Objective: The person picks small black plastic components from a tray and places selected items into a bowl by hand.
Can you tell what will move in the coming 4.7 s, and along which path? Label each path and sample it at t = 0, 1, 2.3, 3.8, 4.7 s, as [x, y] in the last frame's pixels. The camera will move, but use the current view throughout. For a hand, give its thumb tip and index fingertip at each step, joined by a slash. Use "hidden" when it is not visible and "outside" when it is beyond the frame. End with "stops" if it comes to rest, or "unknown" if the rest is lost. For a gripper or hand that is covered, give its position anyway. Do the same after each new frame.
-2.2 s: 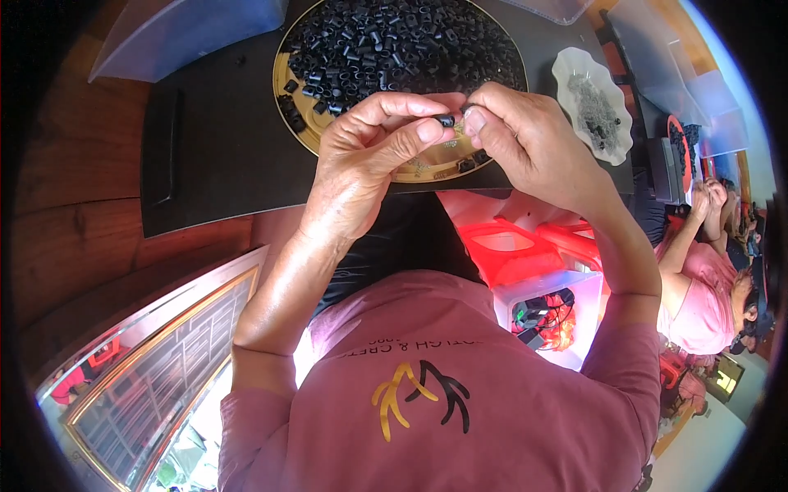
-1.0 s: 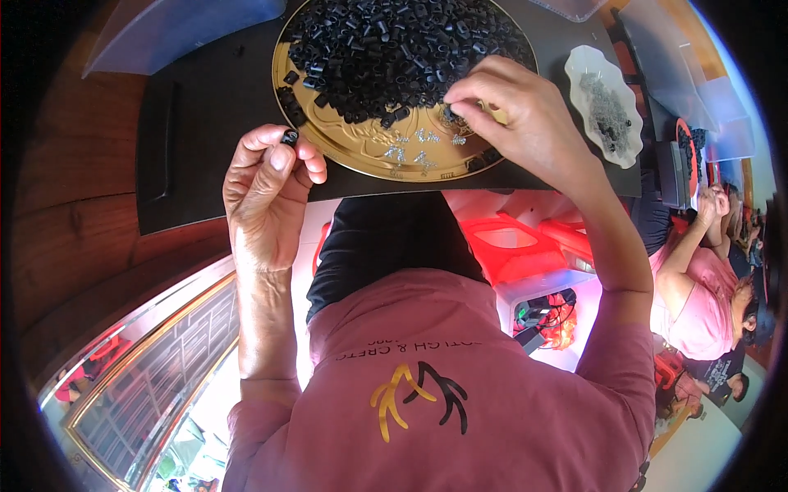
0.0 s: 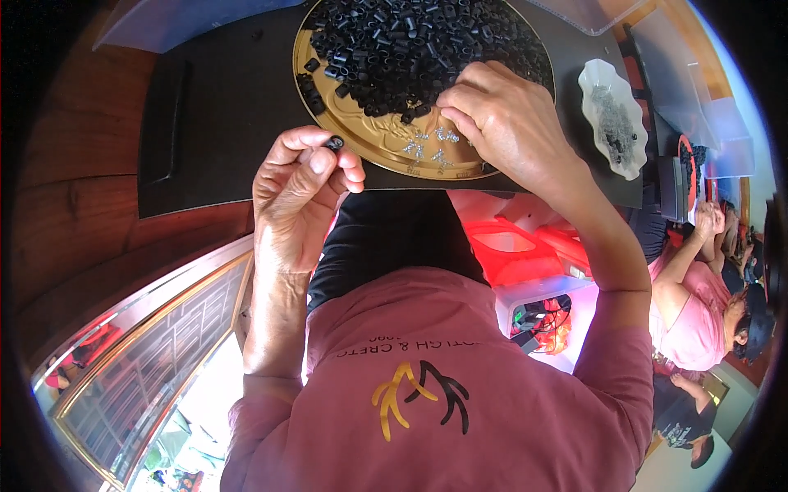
black plastic sleeve: [334, 144] hidden [372, 148] [449, 94] [461, 110]
right hand: [454, 114]/[453, 105] [471, 104]/[474, 95] [452, 113]/[448, 104] [481, 102]/[469, 83] [502, 89]/[491, 68]

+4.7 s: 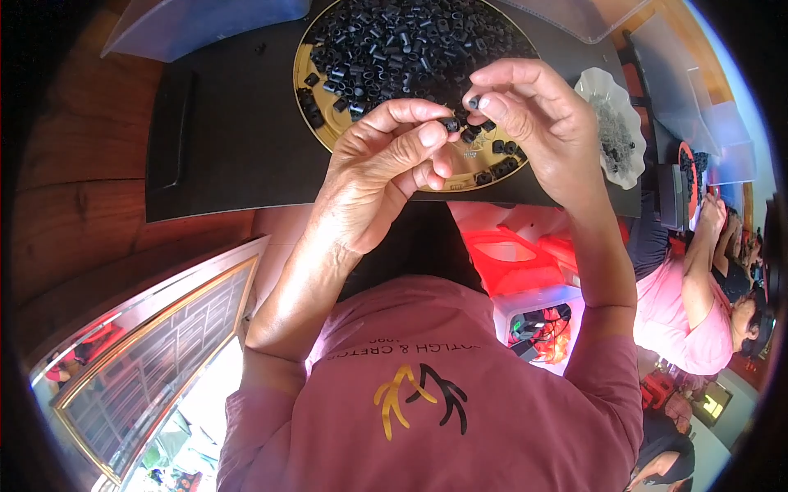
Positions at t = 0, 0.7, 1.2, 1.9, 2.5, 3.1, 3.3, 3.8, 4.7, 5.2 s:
black plastic sleeve: [449, 124] [448, 127] [450, 133] [453, 135] [451, 142] [454, 152] [454, 154] [464, 157] stops
black plastic insert: [475, 102] [464, 124] [466, 133] [463, 133] [461, 141] [462, 152] [462, 153] hidden hidden hidden
left hand: [426, 128]/[442, 112] [430, 135]/[438, 114] [437, 137]/[443, 122] [445, 139]/[447, 126] [439, 143]/[445, 128] [447, 154]/[447, 137] [447, 159]/[446, 142] [456, 161]/[455, 149] [455, 152]/[433, 91] [461, 159]/[431, 83]
right hand: [490, 103]/[480, 82] [482, 122]/[470, 105] [484, 126]/[474, 112] [477, 131]/[462, 117] [471, 146]/[458, 136] [473, 166]/[471, 155] [475, 166]/[477, 166] [486, 166]/[490, 169] [476, 170]/[448, 128] [472, 172]/[451, 149]

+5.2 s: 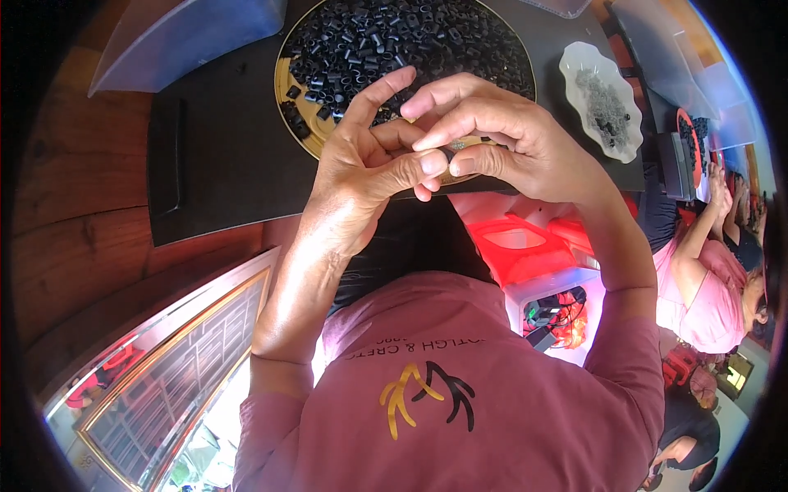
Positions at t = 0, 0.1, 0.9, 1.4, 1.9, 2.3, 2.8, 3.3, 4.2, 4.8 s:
black plastic sleeve: [447, 154] [445, 149] [457, 140] hidden hidden hidden hidden hidden hidden hidden
black plastic sleeve: hidden hidden hidden hidden hidden hidden [418, 120] [412, 162] [368, 172] [374, 158]
left hand: [443, 153]/[409, 80] [441, 149]/[407, 77] [444, 140]/[451, 131] outside [219, 61]/[217, 41] [324, 154]/[331, 135] [382, 148]/[382, 124] [404, 174]/[408, 154] [355, 180]/[360, 162] [358, 170]/[365, 148]
right hand: [456, 164]/[432, 144] [453, 161]/[430, 141] [458, 147]/[445, 120] [467, 129]/[448, 84] [417, 131]/[411, 122] [416, 128]/[421, 117] [428, 128]/[432, 111] [436, 173]/[430, 161] [423, 118]/[423, 113] [423, 110]/[407, 98]

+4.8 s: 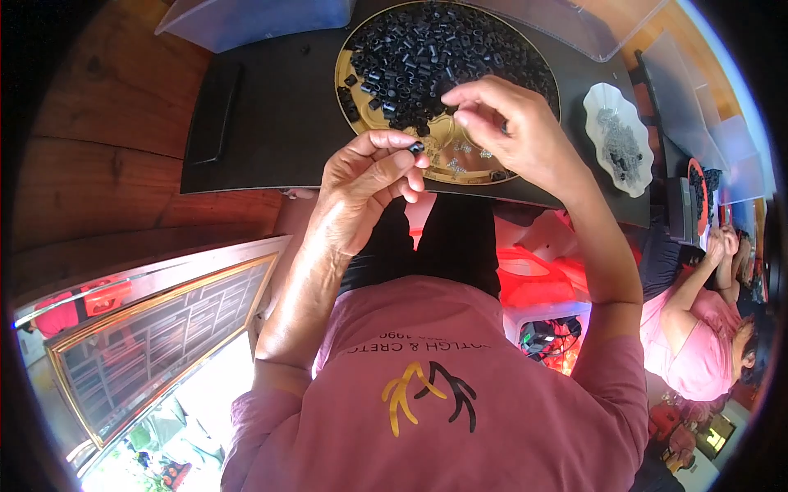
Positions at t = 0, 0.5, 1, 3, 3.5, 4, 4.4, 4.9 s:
black plastic sleeve: [416, 148] [452, 141] [453, 148] [405, 149] [446, 128] [449, 135] [453, 140] [456, 145]
black plastic insert: hidden hidden hidden hidden [467, 124] [459, 132] [462, 137] [465, 145]
left hand: [401, 154]/[410, 137] [432, 147]/[446, 130] [438, 151]/[451, 142] [385, 151]/[400, 141] [430, 134]/[442, 120] [440, 140]/[445, 126] [446, 145]/[449, 132] [447, 148]/[451, 133]
right hand: [465, 116]/[454, 103] [472, 130]/[454, 124] [469, 159]/[461, 136] [470, 121]/[473, 109] [474, 123]/[457, 115] [471, 131]/[462, 121] [470, 135]/[461, 127] [474, 145]/[477, 145]

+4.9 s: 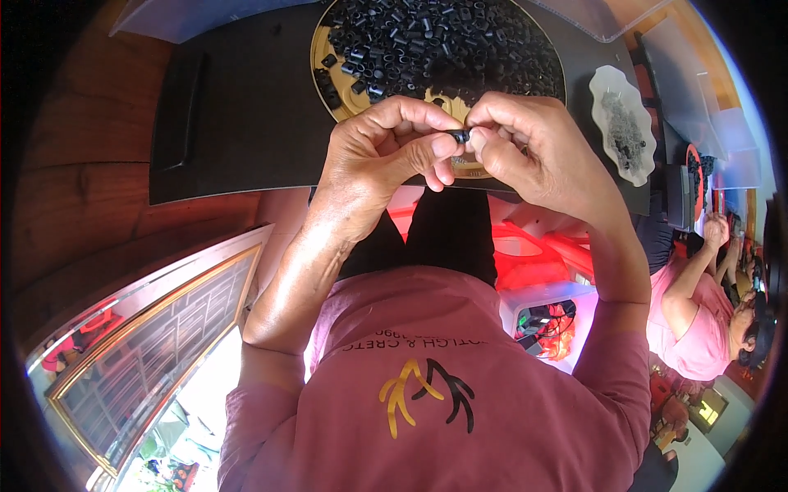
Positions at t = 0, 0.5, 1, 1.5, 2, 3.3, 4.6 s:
black plastic sleeve: [458, 135] [467, 132] [464, 125] [474, 136] hidden hidden hidden
left hand: [448, 140]/[452, 122] [459, 136]/[463, 124] [457, 138]/[466, 118] [463, 144]/[478, 119] [466, 122]/[483, 97] [337, 119]/[335, 95] [327, 113]/[335, 96]
right hand: [480, 136]/[481, 134] [479, 146]/[493, 152] [488, 134]/[490, 145] [492, 127]/[453, 131] [498, 110]/[456, 109] [415, 125]/[443, 110] [486, 109]/[483, 99]

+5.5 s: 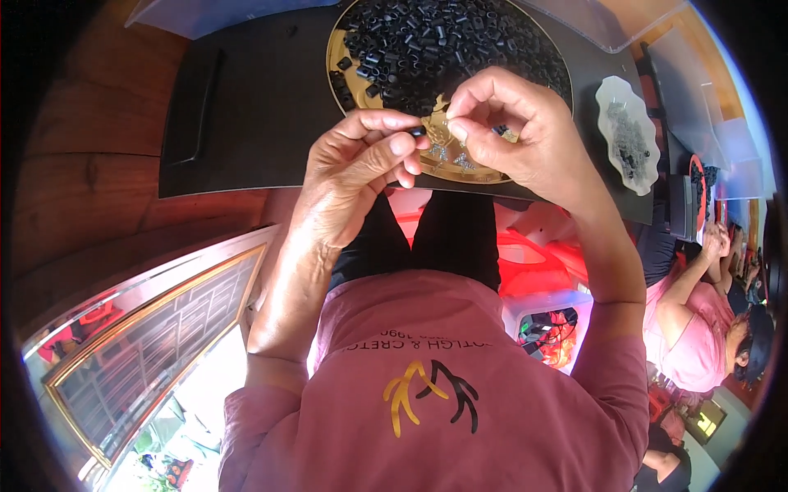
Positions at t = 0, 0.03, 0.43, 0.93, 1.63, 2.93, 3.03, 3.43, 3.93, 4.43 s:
black plastic sleeve: [416, 130] [420, 133] [450, 157] [447, 184] [419, 132] [455, 128] [458, 133] [465, 135] stops
black plastic insert: hidden hidden hidden hidden [459, 115] [464, 128] [464, 134] hidden hidden hidden
left hand: [399, 138]/[410, 119] [404, 139]/[414, 120] [441, 163]/[448, 147] [435, 183]/[443, 175] [399, 136]/[408, 121] [434, 123]/[445, 119] [433, 125]/[445, 121] [451, 128]/[458, 120] [457, 144]/[462, 130] [461, 139]/[462, 130]
right hand: [459, 129]/[463, 117] [457, 131]/[460, 119] [464, 160]/[467, 149] [467, 114]/[455, 101] [460, 130]/[456, 109] [470, 128]/[470, 123] [470, 137]/[475, 138] [490, 140]/[487, 148] [487, 145]/[493, 152] [486, 150]/[496, 153]

